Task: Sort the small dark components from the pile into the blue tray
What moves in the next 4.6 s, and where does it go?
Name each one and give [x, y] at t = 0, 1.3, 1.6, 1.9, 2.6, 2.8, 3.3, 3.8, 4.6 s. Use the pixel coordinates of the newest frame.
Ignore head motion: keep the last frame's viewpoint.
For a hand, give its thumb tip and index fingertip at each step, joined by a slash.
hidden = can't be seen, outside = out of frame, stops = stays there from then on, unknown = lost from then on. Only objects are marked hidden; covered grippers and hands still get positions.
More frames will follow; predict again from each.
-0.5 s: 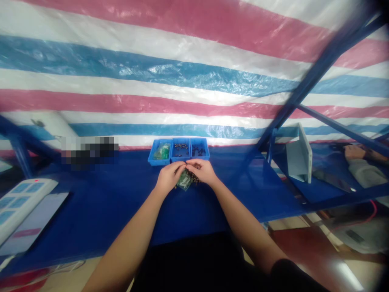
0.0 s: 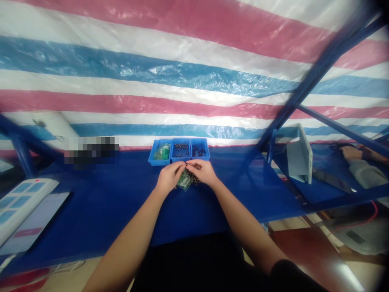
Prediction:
right hand: [188, 168]/[187, 163] [188, 167]/[186, 163] [188, 168]/[186, 163] [189, 166]/[187, 163] [188, 168]/[187, 163] [188, 167]/[187, 163] [191, 163]/[194, 149] [194, 170]/[192, 168] [191, 166]/[189, 165]

